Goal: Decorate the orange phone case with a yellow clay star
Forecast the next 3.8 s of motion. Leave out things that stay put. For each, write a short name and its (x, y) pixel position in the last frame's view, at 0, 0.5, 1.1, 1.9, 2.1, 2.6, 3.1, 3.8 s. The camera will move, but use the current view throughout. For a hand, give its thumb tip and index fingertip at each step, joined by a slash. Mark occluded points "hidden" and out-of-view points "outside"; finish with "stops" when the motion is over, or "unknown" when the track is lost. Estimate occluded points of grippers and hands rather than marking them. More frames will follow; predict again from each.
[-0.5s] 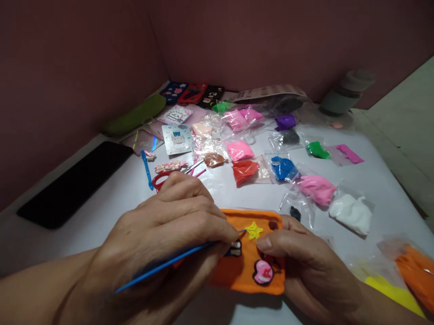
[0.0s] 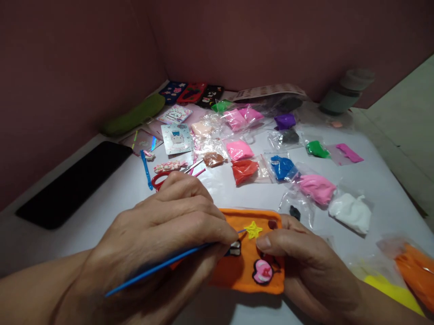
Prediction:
blue clay sculpting tool: (174, 261) (177, 264) (184, 274) (186, 270) (181, 270) (187, 270) stops
left hand: (219, 240)/(238, 252) (227, 255)/(239, 250) (224, 251)/(250, 258) (224, 247)/(249, 250) (222, 248)/(247, 253) (223, 251)/(246, 257) (226, 249)/(249, 253) (224, 244)/(247, 249)
right hand: (253, 248)/(239, 224) (256, 252)/(243, 235) (258, 255)/(245, 233) (256, 241)/(248, 233) (263, 233)/(258, 228) (258, 230)/(253, 227) (261, 226)/(265, 229) (264, 222)/(266, 226)

